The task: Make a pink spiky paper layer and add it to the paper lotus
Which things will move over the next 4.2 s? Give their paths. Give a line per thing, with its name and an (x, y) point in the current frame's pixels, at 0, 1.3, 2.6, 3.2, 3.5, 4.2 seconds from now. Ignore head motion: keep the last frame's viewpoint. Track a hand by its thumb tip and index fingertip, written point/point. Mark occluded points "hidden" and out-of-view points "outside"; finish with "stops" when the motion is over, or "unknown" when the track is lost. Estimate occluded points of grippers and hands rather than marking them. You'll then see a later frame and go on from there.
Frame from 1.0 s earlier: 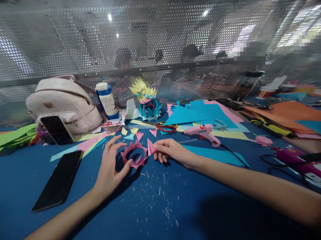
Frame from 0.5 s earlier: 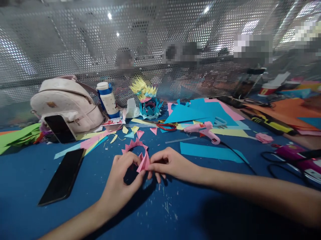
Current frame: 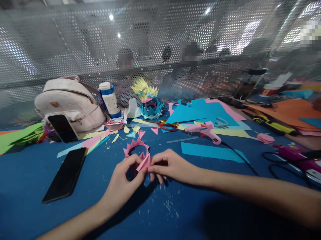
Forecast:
pink spiky paper ring: (137, 153) (137, 153) (137, 152) (142, 154) (143, 155) (144, 156)
folded pink paper triangle: (144, 163) (152, 173) (153, 150) (146, 166) (148, 169) (148, 169)
left hand: (146, 164)/(143, 172) (151, 170)/(147, 180) (141, 158)/(138, 149) (141, 161)/(141, 165) (145, 163)/(144, 166) (143, 163)/(143, 167)
right hand: (147, 170)/(150, 178) (148, 167)/(149, 166) (153, 146)/(154, 148) (153, 161)/(152, 161) (151, 161)/(150, 162) (149, 161)/(149, 162)

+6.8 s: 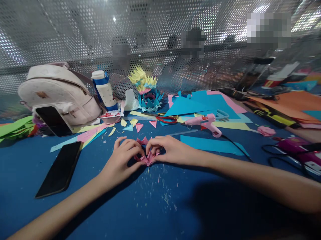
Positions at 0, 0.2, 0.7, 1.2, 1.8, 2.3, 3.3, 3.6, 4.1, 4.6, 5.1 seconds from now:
pink spiky paper ring: (143, 151) (143, 151) (140, 149) (140, 156) (140, 158) (143, 162) (145, 163) (145, 163) (143, 159) (141, 151) (141, 154)
left hand: (145, 160)/(144, 158) (147, 163)/(145, 162) (141, 159)/(140, 164) (143, 169)/(143, 170) (143, 170)/(146, 171) (142, 181)/(148, 174) (144, 182)/(148, 174) (144, 182)/(148, 173) (146, 177)/(148, 171) (137, 156)/(141, 157) (130, 150)/(137, 154)
right hand: (152, 162)/(147, 157) (151, 163)/(147, 159) (151, 156)/(151, 156) (151, 163)/(154, 164) (150, 161)/(156, 165) (155, 172)/(158, 171) (167, 173)/(163, 178) (164, 170)/(162, 176) (154, 174)/(158, 174) (163, 134)/(166, 146) (155, 141)/(150, 144)

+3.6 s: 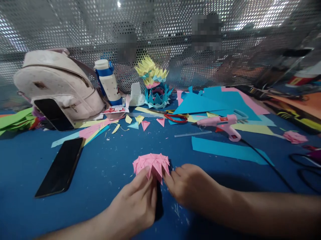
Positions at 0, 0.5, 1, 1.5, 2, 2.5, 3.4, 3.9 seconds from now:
pink spiky paper ring: (151, 166) (149, 161) (148, 154) (148, 157) (138, 162) stops
folded pink paper triangle: (145, 125) (145, 125) (145, 125) (145, 125) (145, 125) (145, 125) (170, 139) (173, 152)
left hand: (153, 192)/(157, 180) (156, 188)/(157, 179) (145, 163)/(150, 165) (138, 154)/(145, 160) (133, 146)/(142, 139) (143, 130)/(148, 126) (172, 135)/(169, 135) (184, 150)/(178, 148)
right hand: (175, 178)/(172, 185) (164, 183)/(168, 183) (178, 138)/(180, 152) (167, 145)/(160, 147) (169, 145)/(163, 151) (167, 155)/(161, 163) (184, 136)/(181, 144) (181, 141)/(179, 147)

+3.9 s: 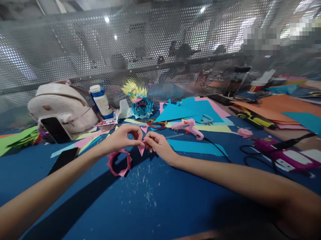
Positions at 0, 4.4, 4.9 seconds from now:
folded pink paper triangle: (142, 147) (134, 155) (132, 150)
left hand: (145, 143)/(141, 142) (154, 222)/(171, 212) (132, 148)/(131, 158)
right hand: (143, 137)/(145, 143) (134, 153)/(136, 153) (131, 149)/(134, 150)

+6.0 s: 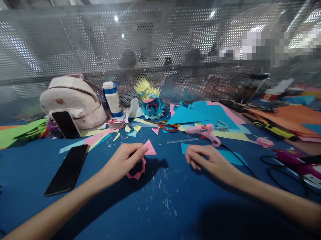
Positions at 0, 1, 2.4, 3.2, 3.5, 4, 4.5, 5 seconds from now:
folded pink paper triangle: (149, 149) (134, 132) (139, 139) (139, 139) (138, 139) (137, 137) stops
pink hot glue gun: (204, 131) (179, 124) (161, 133) stops
left hand: (148, 147)/(137, 161) (134, 132)/(129, 141) (138, 138)/(130, 146) (137, 137)/(130, 146) (137, 137)/(130, 146) (136, 136)/(130, 145) stops
right hand: (186, 151)/(192, 164) (173, 132)/(175, 135) (158, 141)/(158, 145) (158, 142)/(158, 146) (158, 142)/(160, 148) (158, 142)/(164, 150) (157, 143)/(161, 149) (157, 143)/(161, 149)

